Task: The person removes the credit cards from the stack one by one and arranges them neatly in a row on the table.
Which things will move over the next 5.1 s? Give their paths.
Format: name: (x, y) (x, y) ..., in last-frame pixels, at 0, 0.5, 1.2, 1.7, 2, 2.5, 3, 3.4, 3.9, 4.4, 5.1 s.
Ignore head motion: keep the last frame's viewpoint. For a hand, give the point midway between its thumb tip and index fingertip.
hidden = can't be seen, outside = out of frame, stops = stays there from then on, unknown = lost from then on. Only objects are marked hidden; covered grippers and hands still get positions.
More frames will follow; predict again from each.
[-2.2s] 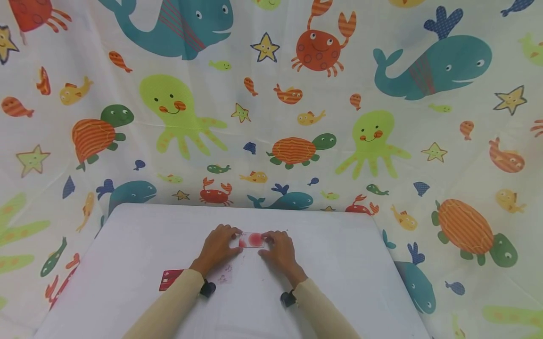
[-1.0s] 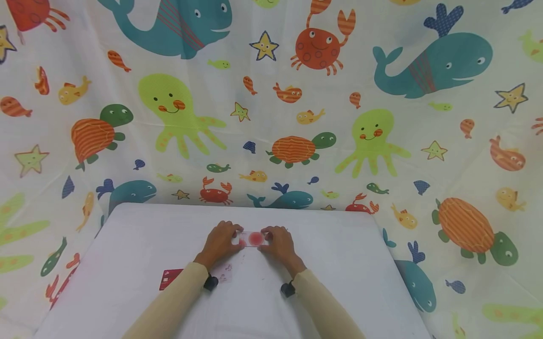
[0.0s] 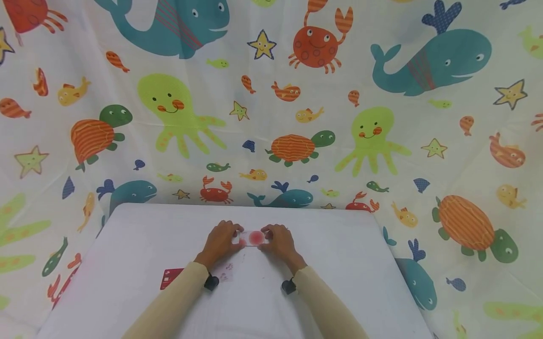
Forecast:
white card with red circle: (252, 238) (253, 239) (253, 241) (254, 243) (253, 244) (254, 245) (254, 247) (254, 250) (254, 253) (255, 256) (254, 260)
left hand: (239, 239) (239, 240) (239, 242) (240, 244) (239, 245) (240, 247) (240, 250) (239, 251) (240, 255) (241, 259) (240, 263)
right hand: (255, 239) (255, 239) (256, 241) (257, 243) (256, 244) (256, 246) (257, 248) (257, 251) (257, 254) (259, 258) (258, 261)

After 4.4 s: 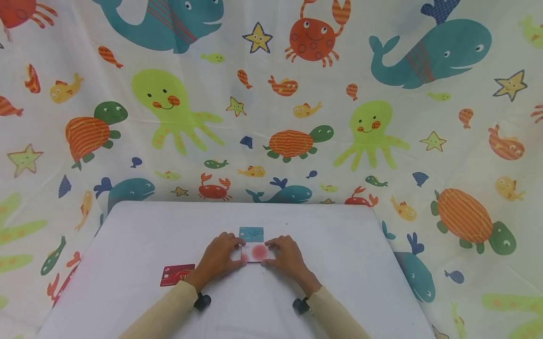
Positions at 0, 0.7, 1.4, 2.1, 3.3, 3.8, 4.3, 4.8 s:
white card with red circle: (255, 252) (253, 257) (254, 261) (253, 264) (255, 267) stops
left hand: (241, 255) (239, 259) (239, 264) (239, 266) (241, 270) stops
right hand: (258, 254) (257, 258) (257, 263) (257, 265) (258, 268) stops

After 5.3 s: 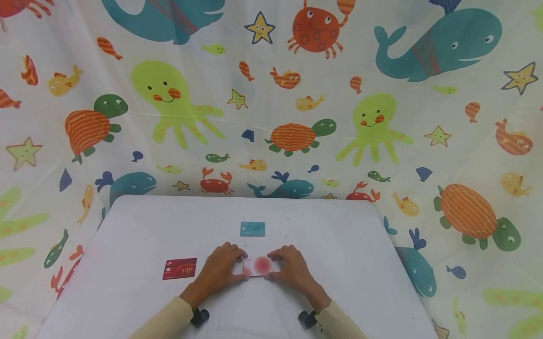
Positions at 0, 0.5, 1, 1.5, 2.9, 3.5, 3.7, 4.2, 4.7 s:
left hand: (243, 269) (243, 271) (243, 273) (242, 273) (240, 261) (239, 247) (238, 243) (238, 236) (239, 233)
right hand: (261, 267) (261, 268) (261, 271) (260, 271) (258, 259) (259, 248) (259, 245) (258, 239) (258, 234)

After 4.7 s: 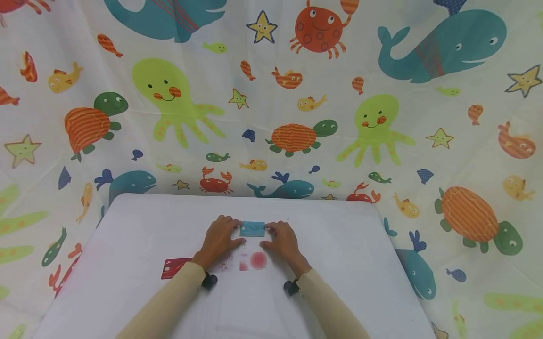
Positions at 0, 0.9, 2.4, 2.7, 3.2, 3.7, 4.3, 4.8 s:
teal blue card: (252, 229) (252, 229) (253, 230) (255, 230) (256, 231) (257, 233) (258, 236) (259, 238)
left hand: (239, 233) (241, 230) (242, 231) (244, 231) (245, 233) (245, 235) (247, 238) (248, 240)

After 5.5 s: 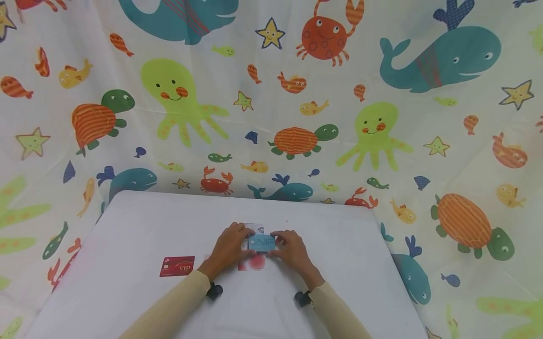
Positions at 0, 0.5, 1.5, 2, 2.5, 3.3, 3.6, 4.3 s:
teal blue card: (262, 243) (264, 247) (272, 250) (274, 252) (277, 255) (279, 256) stops
left hand: (250, 244) (253, 248) (261, 251) (263, 253) (266, 255) (269, 256) stops
right hand: (264, 244) (267, 248) (274, 253) (276, 254) (280, 256) (282, 257) (284, 258) (287, 258)

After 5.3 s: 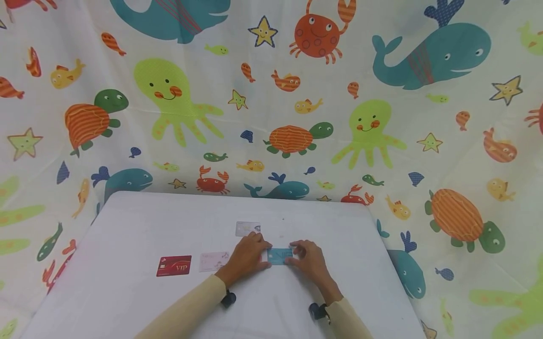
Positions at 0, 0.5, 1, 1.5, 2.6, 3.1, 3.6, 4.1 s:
left hand: (268, 256) (261, 251) (259, 251) (258, 251) (257, 249) (254, 247) (247, 242) (241, 236)
right hand: (283, 252) (279, 248) (277, 248) (277, 249) (278, 249) (275, 248) (267, 244) (261, 239)

